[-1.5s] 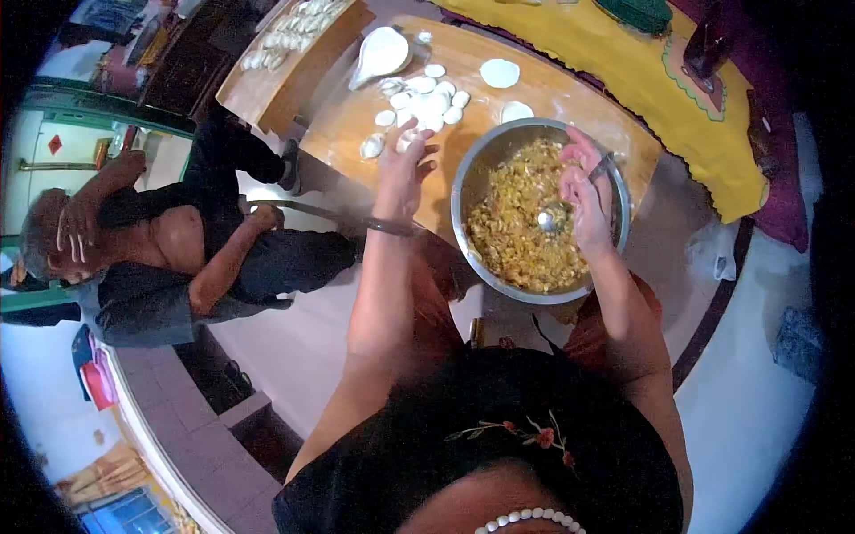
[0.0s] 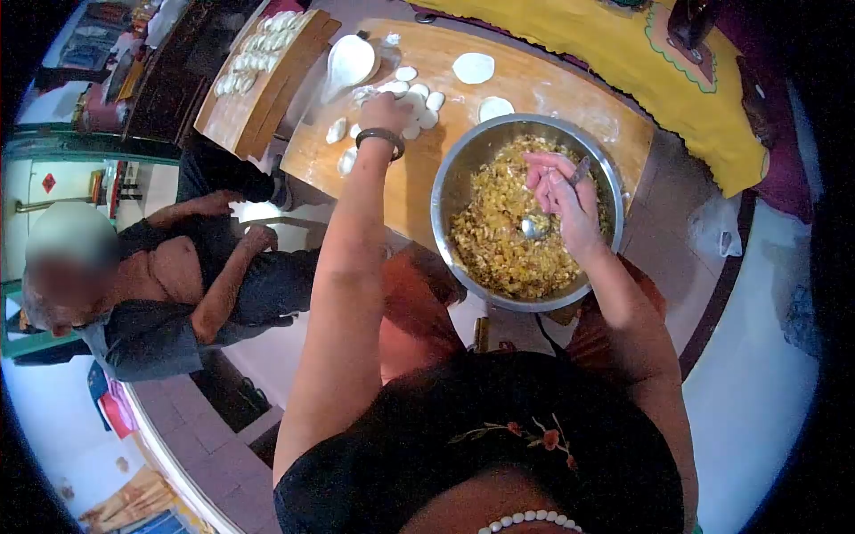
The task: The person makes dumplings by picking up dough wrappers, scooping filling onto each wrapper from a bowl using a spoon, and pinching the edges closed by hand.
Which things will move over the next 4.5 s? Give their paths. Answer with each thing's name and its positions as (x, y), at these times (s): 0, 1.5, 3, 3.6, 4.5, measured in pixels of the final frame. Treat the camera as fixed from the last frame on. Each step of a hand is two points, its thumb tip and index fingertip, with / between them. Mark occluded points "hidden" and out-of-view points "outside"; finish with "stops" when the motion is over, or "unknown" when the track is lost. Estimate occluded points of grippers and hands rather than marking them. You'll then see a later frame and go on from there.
metal spoon: (554, 204) (575, 223) (524, 296) (568, 273) (535, 342)
round white dumpling wrapper: (496, 109) (412, 219) (454, 299) (447, 290) (497, 248)
left hand: (409, 107)/(397, 103) (400, 224)/(408, 208) (454, 313)/(461, 295) (428, 292)/(445, 272) (465, 253)/(489, 239)
right hand: (550, 171)/(529, 159) (582, 231)/(573, 217) (520, 299)/(512, 288) (579, 267)/(561, 264) (536, 344)/(531, 332)

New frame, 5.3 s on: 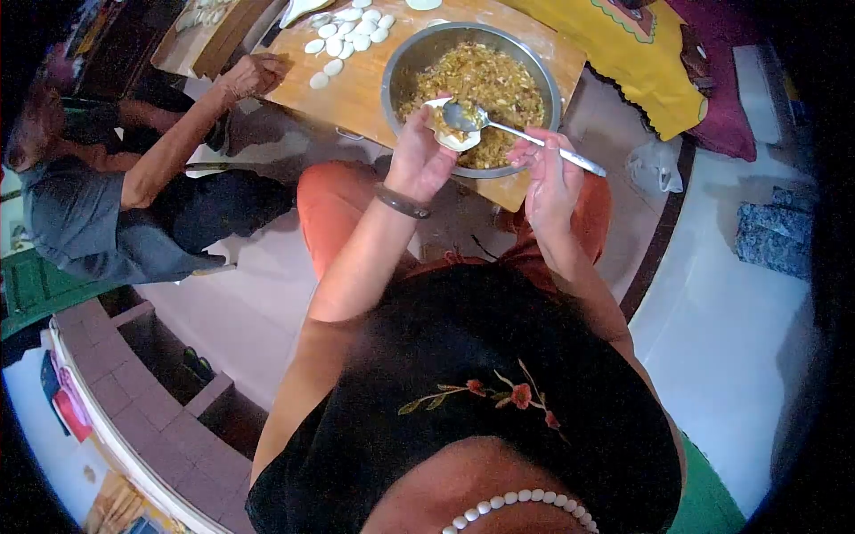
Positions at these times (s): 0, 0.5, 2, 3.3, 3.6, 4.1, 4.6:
metal spoon: (518, 135) (511, 140) (532, 149) (540, 208) (530, 151) (498, 168) (499, 164)
round white dumpling wrapper: (452, 124) (457, 127) (453, 108) (446, 161) (436, 143) (453, 121) (459, 122)
left hand: (428, 106)/(450, 95) (433, 105)/(450, 95) (434, 93)/(452, 82) (423, 139)/(452, 119) (414, 118)/(439, 108) (426, 101)/(456, 90) (435, 101)/(465, 91)
right hand: (553, 140)/(530, 131) (534, 143)/(516, 137) (532, 162)/(526, 148) (562, 212)/(540, 197) (555, 157)/(532, 144) (503, 183)/(491, 162) (508, 188)/(493, 163)

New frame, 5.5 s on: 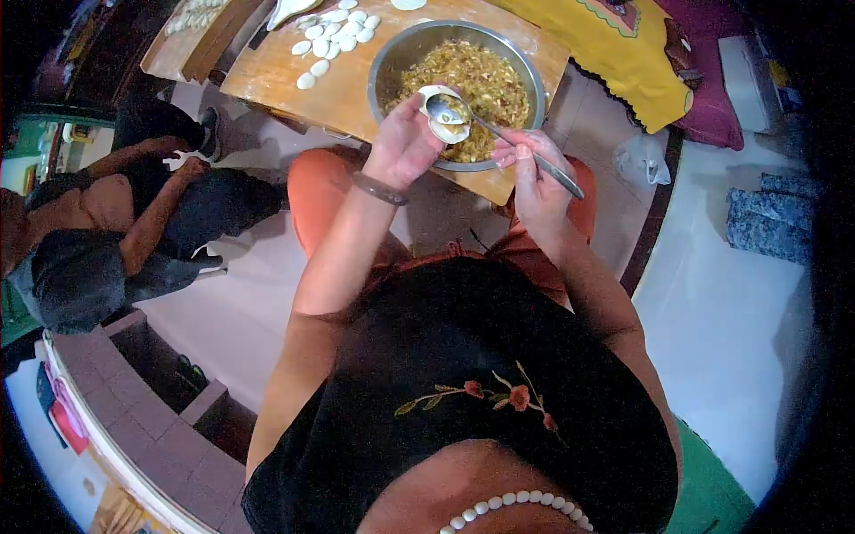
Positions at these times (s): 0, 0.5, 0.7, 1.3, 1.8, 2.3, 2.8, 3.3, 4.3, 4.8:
metal spoon: (502, 138) (511, 127) (531, 120) (532, 121) (496, 101) (450, 127) (468, 92) (474, 83) (514, 98) (487, 108)
round white dumpling wrapper: (444, 115) (450, 117) (439, 114) (437, 112) (422, 88) (413, 90) (429, 105) (440, 112) (445, 108) (447, 107)
left hand: (419, 95)/(449, 85) (424, 96)/(451, 85) (415, 98)/(440, 82) (416, 96)/(436, 86) (394, 69)/(425, 67) (387, 72)/(418, 62) (415, 85)/(441, 83) (436, 102)/(450, 92) (469, 114)/(455, 62) (458, 112)/(455, 92)
right hand: (518, 145)/(507, 132) (529, 125)/(515, 120) (553, 124)/(538, 118) (548, 120)/(534, 114) (491, 91)/(484, 88) (442, 111)/(438, 102) (438, 96)/(448, 91) (446, 99)/(452, 92) (464, 100)/(470, 96) (460, 102)/(463, 97)

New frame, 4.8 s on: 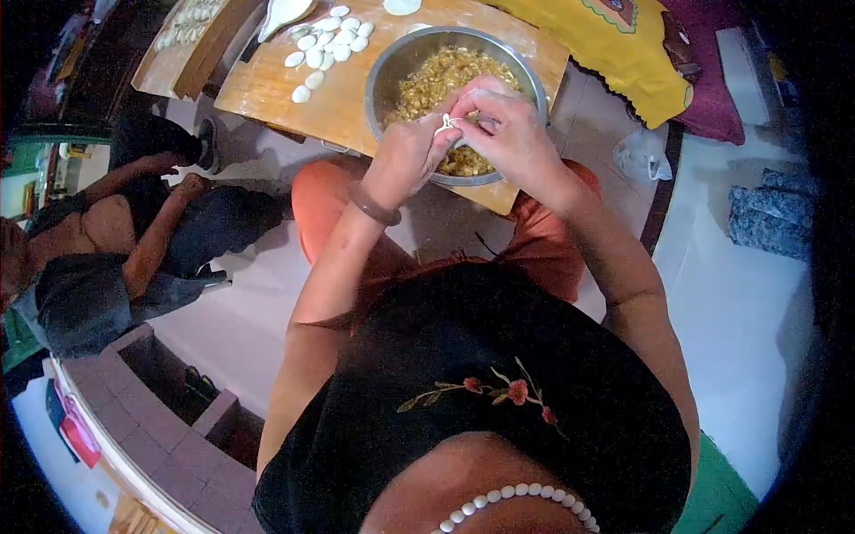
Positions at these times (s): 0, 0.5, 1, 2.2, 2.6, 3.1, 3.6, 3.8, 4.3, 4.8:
metal spoon: (489, 127) (493, 115) (501, 137) (488, 154) (503, 109) (483, 99) (482, 49) (477, 44) (498, 57) (482, 71)
round white dumpling wrapper: (448, 127) (448, 138) (442, 129) (454, 145) (453, 127) (464, 127) (464, 82) (460, 76) (454, 68) (441, 71)
left hand: (459, 131)/(455, 108) (425, 123)/(451, 117) (412, 120)/(436, 97) (451, 129)/(456, 91) (429, 105)/(465, 122) (447, 106)/(483, 113) (459, 60)/(479, 76) (456, 59)/(475, 72) (414, 29)/(449, 29) (413, 30)/(429, 25)
right hand: (461, 121)/(463, 116) (465, 103)/(451, 90) (452, 135)/(454, 119) (465, 135)/(462, 124) (479, 99)/(483, 76) (460, 100)/(439, 73) (468, 52)/(432, 38) (462, 42)/(430, 29) (474, 38)/(467, 21) (451, 59)/(453, 62)

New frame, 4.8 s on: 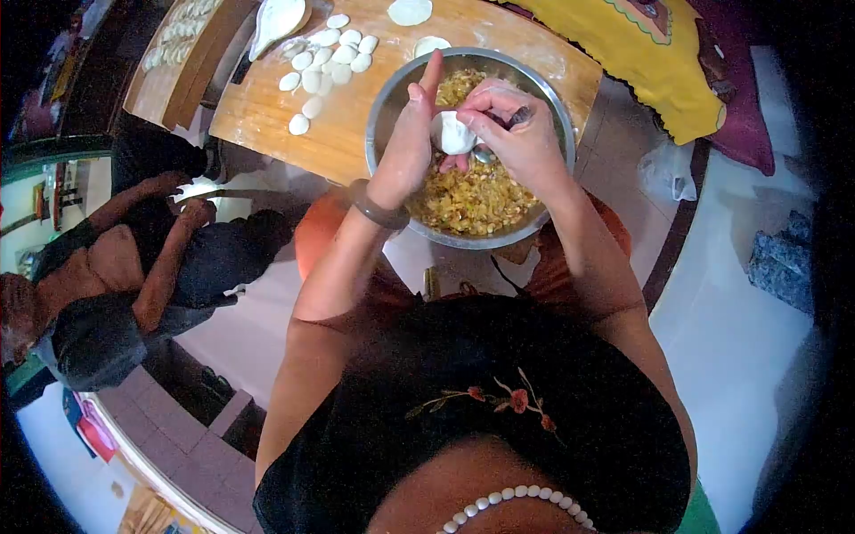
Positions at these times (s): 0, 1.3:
metal spoon: (504, 133) (480, 145)
round white dumpling wrapper: (453, 132) (427, 128)
left hand: (415, 87)/(439, 60) (441, 144)/(397, 63)
right hand: (466, 116)/(468, 119) (434, 148)/(428, 123)

